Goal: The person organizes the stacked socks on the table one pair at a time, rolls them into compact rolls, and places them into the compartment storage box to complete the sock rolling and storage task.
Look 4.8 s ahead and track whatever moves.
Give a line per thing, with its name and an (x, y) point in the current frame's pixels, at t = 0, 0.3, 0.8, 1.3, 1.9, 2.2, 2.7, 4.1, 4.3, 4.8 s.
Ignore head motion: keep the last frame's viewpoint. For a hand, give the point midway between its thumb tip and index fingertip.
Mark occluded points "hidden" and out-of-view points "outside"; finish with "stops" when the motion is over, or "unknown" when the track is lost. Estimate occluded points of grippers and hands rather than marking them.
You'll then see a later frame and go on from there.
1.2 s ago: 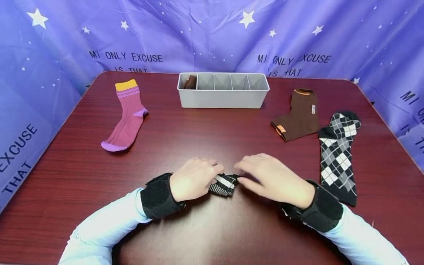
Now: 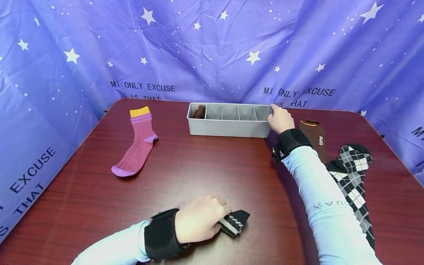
black and white striped rolled socks: (233, 223) (224, 148) (217, 100) (222, 111) hidden hidden hidden (216, 113) stops
brown socks with orange trim: (314, 138) (314, 138) (314, 138) (314, 138) (314, 138) (314, 138) (314, 138) (243, 191) (242, 193) (238, 191)
left hand: (228, 220) (226, 153) (222, 91) (223, 105) (223, 109) (224, 110) (226, 111) (248, 181) (237, 171) (234, 160)
right hand: (278, 109) (277, 110) (279, 111) (278, 111) (277, 110) (277, 111) (283, 110) (244, 247) (243, 252) (241, 249)

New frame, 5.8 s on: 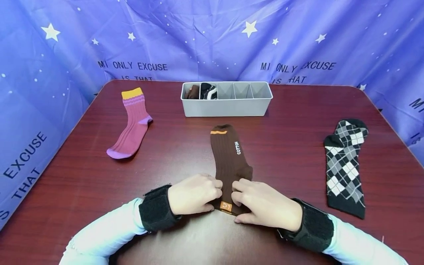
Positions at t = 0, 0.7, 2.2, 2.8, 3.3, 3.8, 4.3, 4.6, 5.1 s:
left hand: (218, 206) (224, 195) (226, 189) (226, 189) (225, 187) (230, 189) (228, 181) (227, 188) (225, 183)
right hand: (246, 216) (245, 200) (246, 196) (246, 189) (248, 194) (242, 188) (241, 188) (243, 188) (241, 191)

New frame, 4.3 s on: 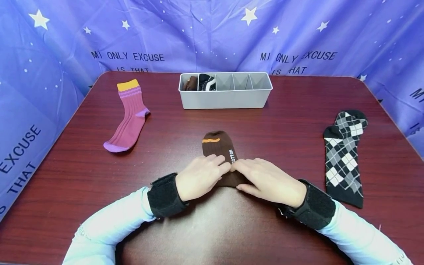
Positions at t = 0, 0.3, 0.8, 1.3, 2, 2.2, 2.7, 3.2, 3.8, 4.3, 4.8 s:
brown socks with orange trim: (225, 158) (225, 158) (227, 165) (231, 168) (230, 168) (230, 168) (231, 170) (228, 175) stops

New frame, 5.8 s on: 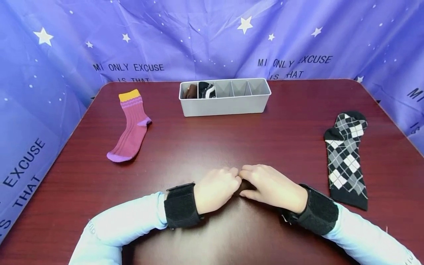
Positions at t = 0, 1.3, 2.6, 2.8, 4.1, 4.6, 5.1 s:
brown socks with orange trim: (243, 185) (223, 91) hidden hidden (223, 96) stops
black and gray argyle socks: (345, 158) (345, 158) (345, 158) (345, 158) (349, 162) (311, 164) (242, 175)
left hand: (239, 187) (225, 91) (235, 84) (234, 88) (176, 134) (217, 158) (234, 224)
right hand: (247, 191) (271, 94) (272, 99) (271, 99) (317, 130) (293, 191) (240, 193)

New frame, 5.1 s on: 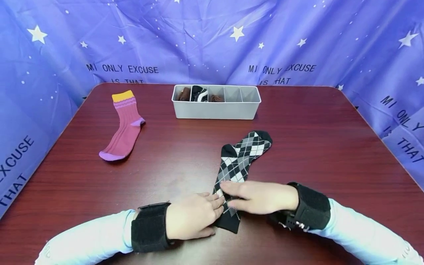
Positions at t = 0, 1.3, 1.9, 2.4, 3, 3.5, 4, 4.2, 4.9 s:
black and gray argyle socks: (234, 174) (227, 167) (227, 160) (227, 160) (227, 159) (227, 167) stops
left hand: (227, 218) (230, 213) (226, 191) (228, 195) (224, 197) (228, 197) (232, 196) (232, 200) (227, 189)
right hand: (232, 189) (235, 161) (246, 208) (245, 194) (245, 199) (250, 201) (245, 189) (246, 188) (239, 194)

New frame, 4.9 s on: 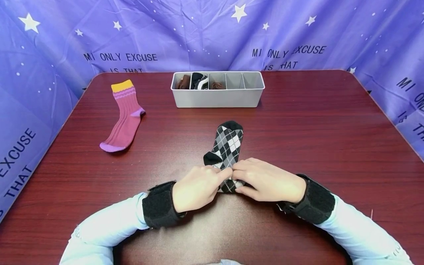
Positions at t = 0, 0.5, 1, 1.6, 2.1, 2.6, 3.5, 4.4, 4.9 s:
black and gray argyle socks: (227, 157) (227, 155) (226, 155) (224, 159) (224, 159) (224, 161) (226, 160) (231, 176) (231, 178)
right hand: (241, 187) (239, 174) (241, 183) (239, 181) (236, 173) (235, 179) (240, 174) (247, 185) (248, 180)

